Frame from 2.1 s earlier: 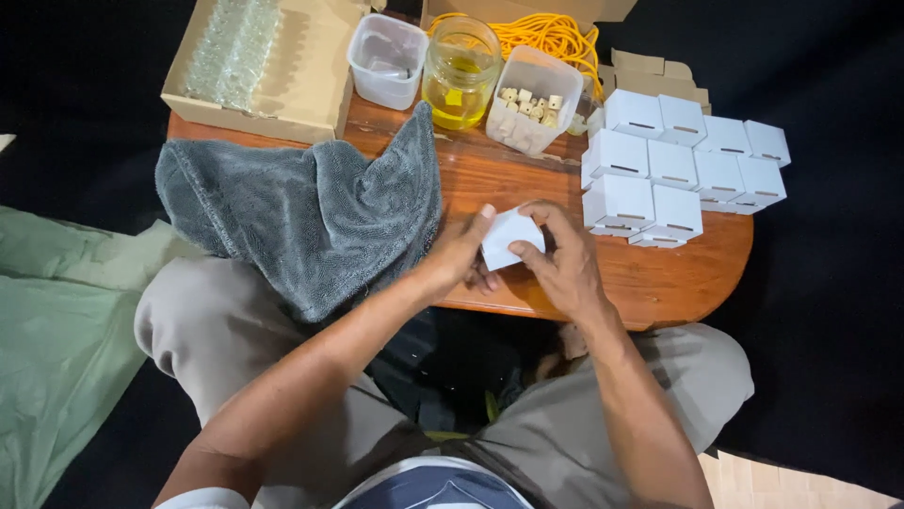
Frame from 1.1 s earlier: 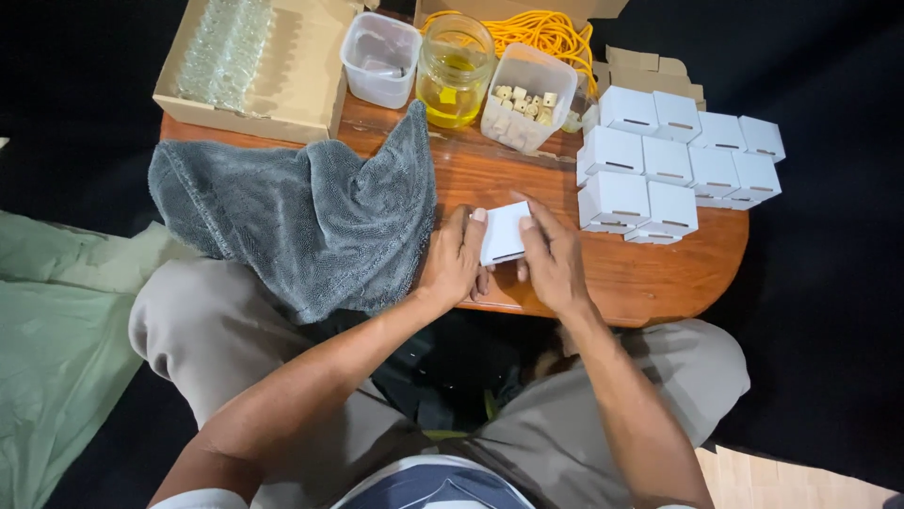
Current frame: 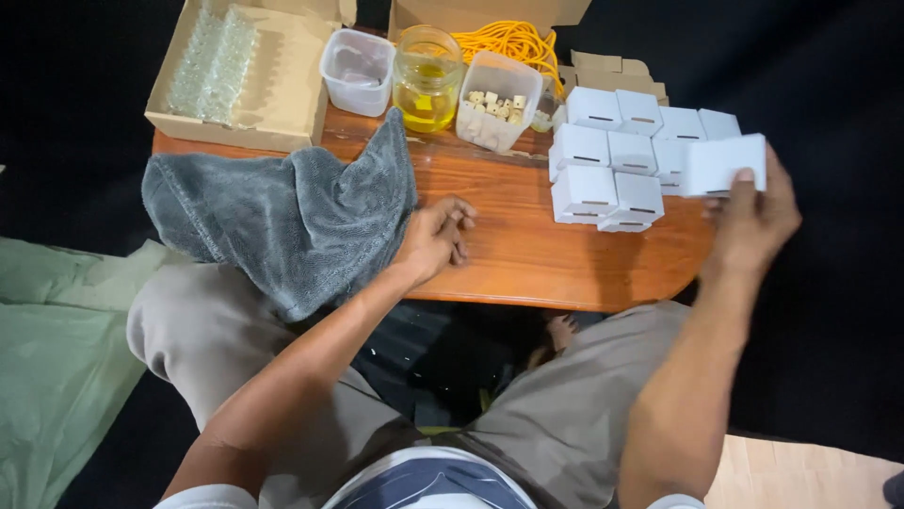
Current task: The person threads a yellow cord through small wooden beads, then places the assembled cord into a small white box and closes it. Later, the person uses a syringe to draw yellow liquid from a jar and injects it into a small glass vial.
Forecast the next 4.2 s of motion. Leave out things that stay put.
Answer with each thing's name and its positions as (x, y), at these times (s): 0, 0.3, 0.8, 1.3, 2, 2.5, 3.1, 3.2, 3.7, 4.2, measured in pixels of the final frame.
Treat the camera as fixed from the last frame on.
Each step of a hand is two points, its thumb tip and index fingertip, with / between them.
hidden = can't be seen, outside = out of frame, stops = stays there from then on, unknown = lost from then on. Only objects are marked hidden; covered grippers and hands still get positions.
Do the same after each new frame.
small white box: (725, 165) (698, 206) (670, 210) stops
left hand: (456, 212)/(472, 218) (460, 230)/(476, 231) (461, 235)/(474, 235) (539, 253)/(529, 218) (552, 236)/(547, 172) (553, 238)/(545, 181) (320, 165)/(322, 170) (277, 128)/(295, 124) (192, 113)/(202, 98) (188, 121)/(193, 103)
right hand: (742, 169)/(761, 146) (716, 204)/(714, 200) (680, 214)/(688, 211) (691, 225)/(685, 210) (692, 232)/(683, 211) (717, 215)/(719, 201) (470, 226)/(467, 208) (442, 218)/(437, 216) (271, 95)/(262, 97) (255, 123)/(235, 120)

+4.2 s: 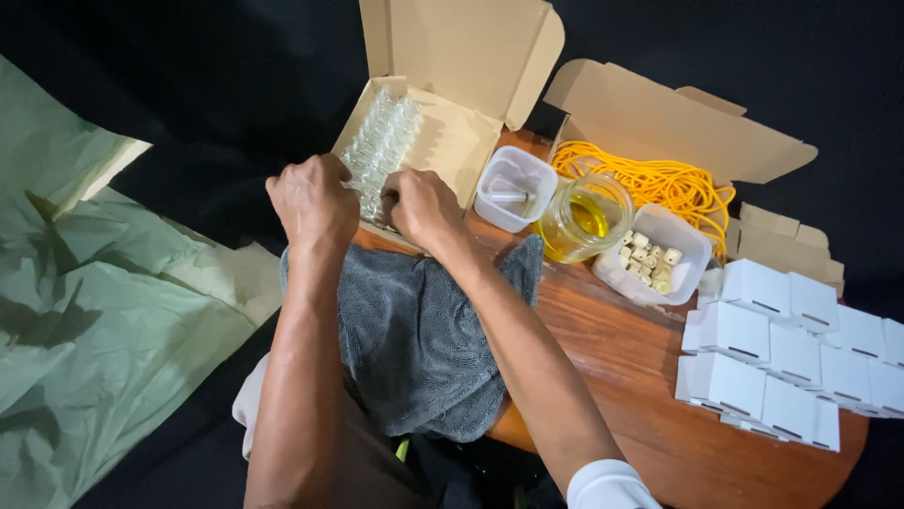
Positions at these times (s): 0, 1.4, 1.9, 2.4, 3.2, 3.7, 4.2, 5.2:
small glass vial: hidden (538, 285) (541, 295) (536, 299) (553, 297) (563, 296) (527, 320) (546, 305)
left hand: (341, 195)/(350, 177) (502, 298)/(506, 293) (538, 310)/(522, 278) (529, 288)/(516, 277) (507, 262)/(495, 277) (514, 272)/(498, 307) (517, 271)/(502, 293) (524, 275)/(514, 296)
right hand: (400, 210)/(381, 200) (536, 292)/(543, 280) (541, 292)/(543, 284) (527, 300)/(527, 294) (517, 309)/(530, 287) (584, 301)/(571, 281) (513, 320)/(526, 298) (534, 308)/(554, 293)

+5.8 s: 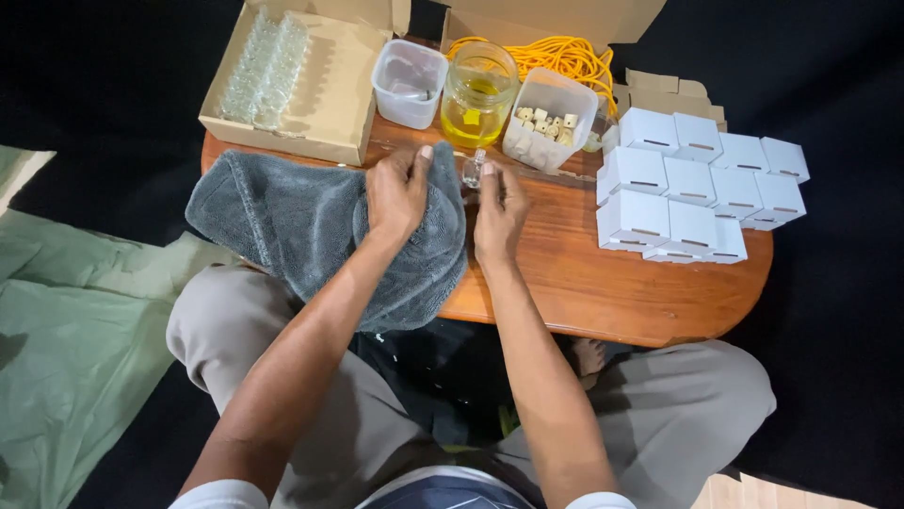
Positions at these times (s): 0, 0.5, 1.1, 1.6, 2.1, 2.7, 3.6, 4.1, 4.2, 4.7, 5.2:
gray towel: (332, 230) (335, 231) (335, 232) (333, 232) (335, 231) (328, 232) (326, 231) (320, 233) (319, 233) (352, 245) (352, 245)
small glass vial: (475, 170) hidden hidden hidden hidden (484, 177) (489, 184) stops
plastic syringe: (407, 92) (407, 92) (407, 92) (407, 92) (407, 92) (407, 92) (407, 92) (422, 56) (426, 48) (445, 3) (504, 29)
left hand: (421, 150)/(420, 188) (452, 160)/(431, 163) (462, 181)/(452, 150) (435, 150)/(431, 189) (453, 152)/(437, 184) (436, 148)/(415, 165) (478, 194)/(479, 188) (461, 199)/(474, 194) (463, 199)/(475, 196) (493, 185)/(477, 185) (494, 49)/(483, 32)
right hand: (487, 165)/(476, 163) (463, 173)/(450, 181) (476, 166)/(464, 173) (468, 174)/(458, 191) (468, 173)/(460, 192) (495, 179)/(491, 176) (504, 132)/(497, 107) (435, 78)/(426, 89) (430, 82)/(426, 89) (461, 32)/(454, 11) (511, 51)/outside

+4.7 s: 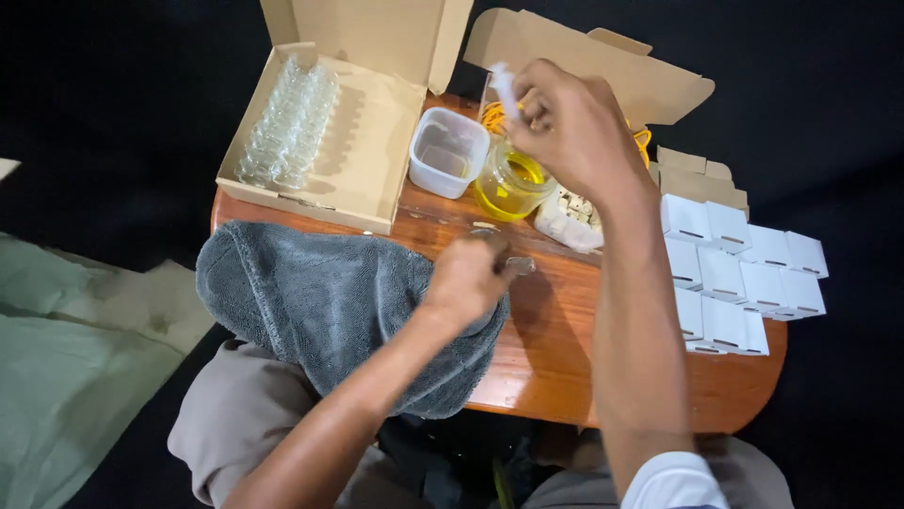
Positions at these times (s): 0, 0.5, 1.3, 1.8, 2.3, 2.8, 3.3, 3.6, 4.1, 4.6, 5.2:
plastic syringe: (507, 96) (562, 126) (539, 154) (532, 162) hidden hidden hidden hidden hidden (534, 156) (566, 134)
left hand: (525, 266)/(506, 259) (547, 139)/(535, 118) (530, 163)/(529, 153) (526, 166)/(538, 168) (511, 160)/(513, 145) (508, 160)/(509, 150) (510, 156)/(510, 147) (508, 156)/(508, 147) (506, 152)/(507, 149) (505, 155)/(513, 134) (536, 166)/(525, 157)
right hand: (521, 128)/(516, 106) (569, 149)/(572, 94) (553, 150)/(551, 136) (545, 160)/(551, 143) (537, 164)/(545, 148) (548, 165)/(544, 148) (534, 162)/(543, 149) (531, 162)/(543, 146) (553, 152)/(551, 138) (569, 145)/(564, 131) (600, 117)/(599, 113)

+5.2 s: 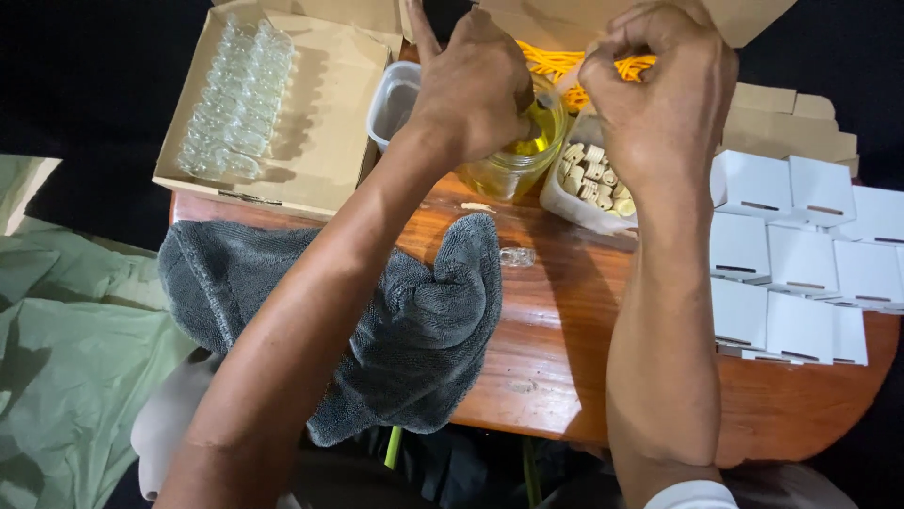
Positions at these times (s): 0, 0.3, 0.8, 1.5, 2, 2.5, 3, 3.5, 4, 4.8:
small glass vial: (517, 256) (517, 256) (517, 256) (514, 258) (544, 320) (564, 347) stops
plastic syringe: (568, 81) (562, 63) (579, 63) (602, 86) (657, 292) (651, 307) (649, 313) (644, 314) (642, 318) (652, 324)
left hand: (531, 128)/(519, 116) (546, 108)/(530, 94) (497, 239)/(500, 225) (509, 272)/(513, 245) (545, 349)/(541, 311) (565, 361)/(571, 336) (564, 362)/(568, 341) (564, 366)/(568, 344) (566, 365)/(568, 339) (570, 363)/(576, 337)
right hand: (606, 52)/(603, 46) (540, 90)/(579, 34) (554, 74)/(576, 46) (581, 93)/outside (645, 300)/(755, 234) (641, 311)/(744, 256) (639, 317)/(738, 264) (630, 317)/(732, 264) (626, 323)/(724, 272) (637, 325)/(745, 284)

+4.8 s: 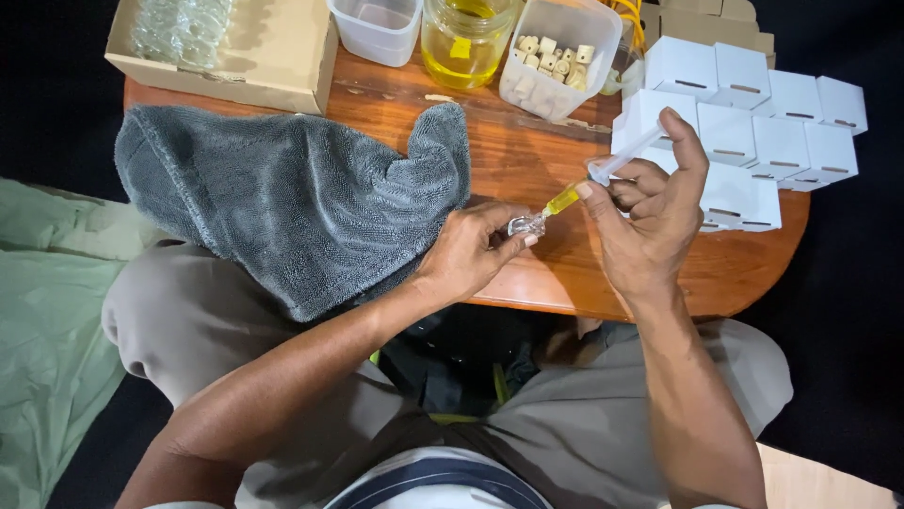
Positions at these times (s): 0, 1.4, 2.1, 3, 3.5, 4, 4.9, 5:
right hand: (587, 180)/(673, 116) (575, 190)/(650, 126) (580, 177)/(664, 118) (576, 181)/(656, 119) (575, 182)/(653, 121) stops

